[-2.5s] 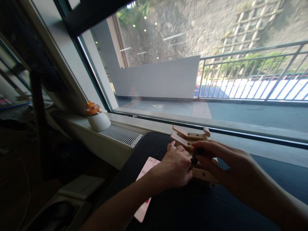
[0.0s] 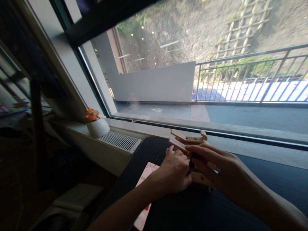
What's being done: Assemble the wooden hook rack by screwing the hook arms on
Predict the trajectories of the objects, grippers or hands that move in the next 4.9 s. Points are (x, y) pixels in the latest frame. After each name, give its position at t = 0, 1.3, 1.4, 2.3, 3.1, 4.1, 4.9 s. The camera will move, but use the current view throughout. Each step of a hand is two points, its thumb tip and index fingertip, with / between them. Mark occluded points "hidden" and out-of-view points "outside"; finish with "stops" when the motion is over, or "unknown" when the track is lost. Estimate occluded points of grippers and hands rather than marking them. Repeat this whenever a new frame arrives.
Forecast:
right hand: (196, 158)/(183, 148) (194, 162)/(187, 153) (196, 161)/(186, 153) (194, 160)/(184, 150) (197, 160)/(185, 149) (194, 160)/(181, 146) (194, 157)/(186, 149)

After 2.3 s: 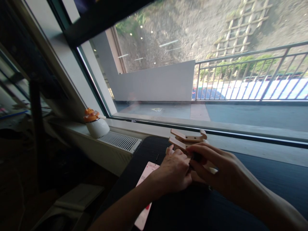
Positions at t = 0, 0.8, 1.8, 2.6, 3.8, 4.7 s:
left hand: (193, 174)/(200, 165) (192, 174)/(197, 166) (194, 172)/(198, 164) (194, 173)/(199, 165) (193, 173)/(195, 168) (185, 179)/(189, 170)

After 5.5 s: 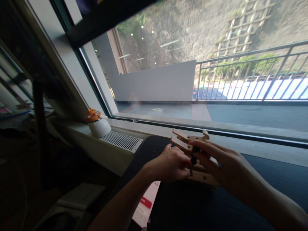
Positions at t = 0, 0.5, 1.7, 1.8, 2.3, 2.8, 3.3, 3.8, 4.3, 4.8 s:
left hand: (188, 173)/(189, 174) (189, 173)/(191, 177) (190, 176)/(192, 175) (190, 176)/(194, 175) (189, 176)/(194, 176) (189, 174)/(193, 171) (199, 170)/(193, 167) (199, 168)/(195, 169) (198, 167)/(197, 171) (199, 165)/(200, 170)
right hand: (199, 153)/(188, 144) (197, 155)/(187, 144) (196, 156)/(184, 146) (196, 156)/(185, 146) (197, 155)/(185, 145) (198, 155)/(186, 145) (200, 153)/(188, 145) (197, 150)/(188, 143) (197, 151)/(195, 147) (196, 151)/(187, 146)

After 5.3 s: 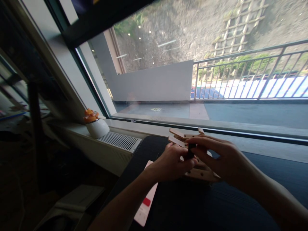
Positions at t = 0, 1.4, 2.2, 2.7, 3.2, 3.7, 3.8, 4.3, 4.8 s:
left hand: (195, 162)/(195, 166) (196, 163)/(194, 167) (196, 164)/(193, 167) (195, 165)/(195, 168) (192, 171)/(192, 168) (192, 171)/(191, 172) (191, 171)/(190, 173) (193, 177)/(191, 170) (194, 177)/(190, 174)
right hand: (193, 149)/(183, 142) (193, 150)/(188, 144) (193, 150)/(185, 145) (193, 151)/(188, 145) (194, 152)/(187, 146) (195, 152)/(187, 148) (195, 152)/(186, 148) (197, 152)/(184, 146) (197, 152)/(186, 141)

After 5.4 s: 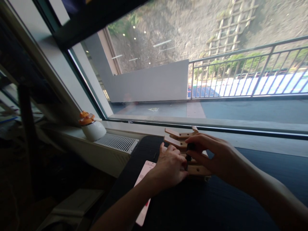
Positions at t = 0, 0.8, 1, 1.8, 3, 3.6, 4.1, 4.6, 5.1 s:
left hand: (189, 174)/(188, 171) (190, 174)/(191, 167) (190, 173)/(189, 166) (191, 173)/(191, 168) (190, 172)/(193, 165) (190, 172)/(191, 166) (190, 174)/(186, 170) (191, 173)/(192, 165) (188, 173)/(186, 170)
right hand: (189, 150)/(184, 146) (191, 150)/(181, 143) (190, 148)/(180, 142) (187, 148)/(177, 146) (187, 147)/(182, 146) (185, 148)/(185, 145) (190, 148)/(179, 140) (185, 150)/(185, 146) (188, 150)/(181, 141)

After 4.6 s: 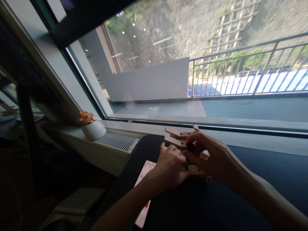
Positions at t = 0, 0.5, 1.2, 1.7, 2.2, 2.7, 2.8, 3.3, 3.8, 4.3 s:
left hand: (192, 174)/(194, 165) (190, 174)/(187, 170) (191, 174)/(191, 166) (190, 172)/(193, 165) (191, 173)/(190, 168) stops
right hand: (186, 151)/(187, 147) (189, 150)/(182, 142) (191, 149)/(179, 139) (186, 151)/(183, 145) (192, 151)/(179, 143) (190, 150)/(182, 142) (187, 151)/(182, 144) (192, 148)/(180, 138) (187, 151)/(185, 145) (193, 147)/(180, 139)

